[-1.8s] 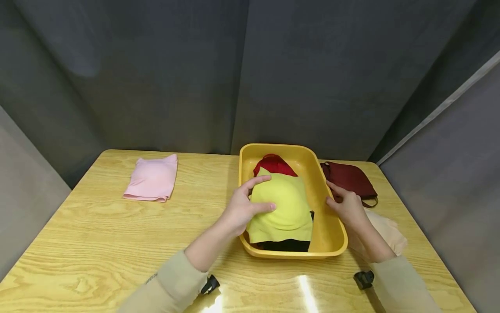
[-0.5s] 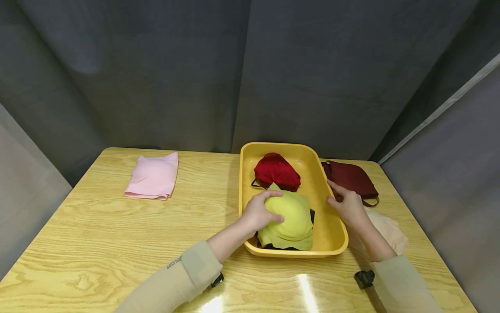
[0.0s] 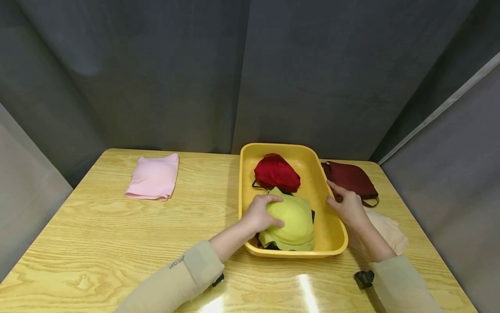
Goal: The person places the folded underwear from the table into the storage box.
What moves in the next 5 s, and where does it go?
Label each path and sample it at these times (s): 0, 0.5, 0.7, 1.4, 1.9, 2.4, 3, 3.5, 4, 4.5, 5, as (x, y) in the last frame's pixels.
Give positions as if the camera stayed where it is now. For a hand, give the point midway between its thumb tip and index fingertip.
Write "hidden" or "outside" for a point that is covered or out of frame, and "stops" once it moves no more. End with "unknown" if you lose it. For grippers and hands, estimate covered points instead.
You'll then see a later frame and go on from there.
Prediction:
left hand: (290, 211) (290, 211) (289, 207) (284, 202) (277, 196) (264, 189) (241, 180) (214, 172) (194, 162) (176, 153) (164, 151)

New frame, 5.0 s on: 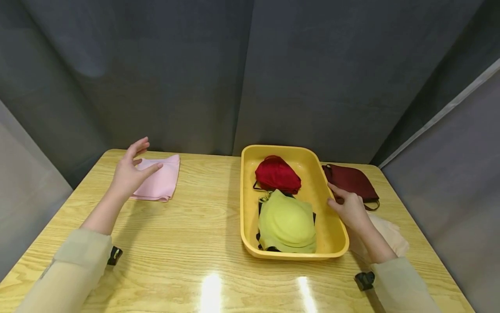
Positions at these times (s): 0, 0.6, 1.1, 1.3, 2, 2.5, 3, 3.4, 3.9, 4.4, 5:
left hand: (166, 152) (156, 153) (158, 161) (158, 163) (158, 167) (158, 169) (158, 165) (163, 166) (162, 164) (160, 160) (162, 157)

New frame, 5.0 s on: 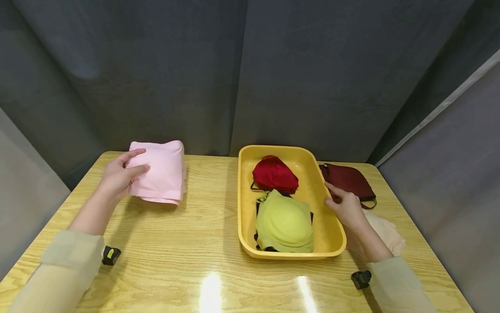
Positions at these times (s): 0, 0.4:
folded pink bra: (158, 172) (175, 179)
left hand: (159, 158) (179, 165)

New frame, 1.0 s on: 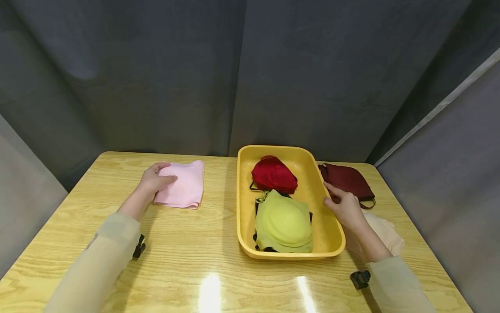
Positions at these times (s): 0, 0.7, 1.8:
folded pink bra: (180, 183) (179, 182) (181, 172)
left hand: (182, 171) (181, 170) (182, 156)

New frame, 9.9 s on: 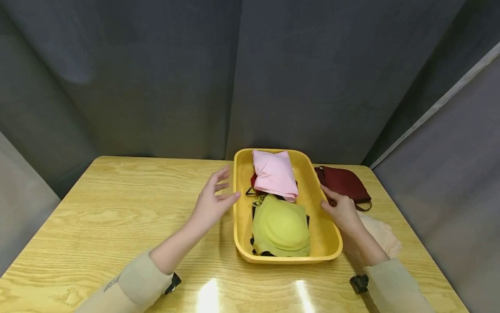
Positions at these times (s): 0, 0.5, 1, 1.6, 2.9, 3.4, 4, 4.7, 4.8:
left hand: (242, 179) (240, 199) (243, 207) (245, 205) (247, 199) stops
right hand: (327, 192) (327, 191) (327, 191) (327, 191) (326, 191) (326, 189) (339, 193) (364, 198) (366, 199)

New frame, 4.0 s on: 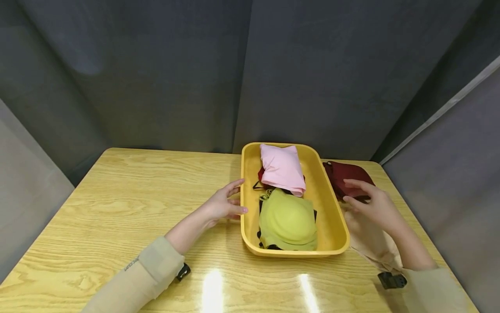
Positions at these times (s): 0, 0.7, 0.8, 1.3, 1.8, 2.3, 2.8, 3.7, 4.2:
folded beige bra: (376, 237) (376, 237) (376, 237) (376, 237) (376, 237) (374, 237) (372, 238) (371, 230) (370, 227)
right hand: (348, 189) (374, 194) (376, 195) (381, 208) (382, 215) (379, 216) (373, 218) (371, 209) (370, 206)

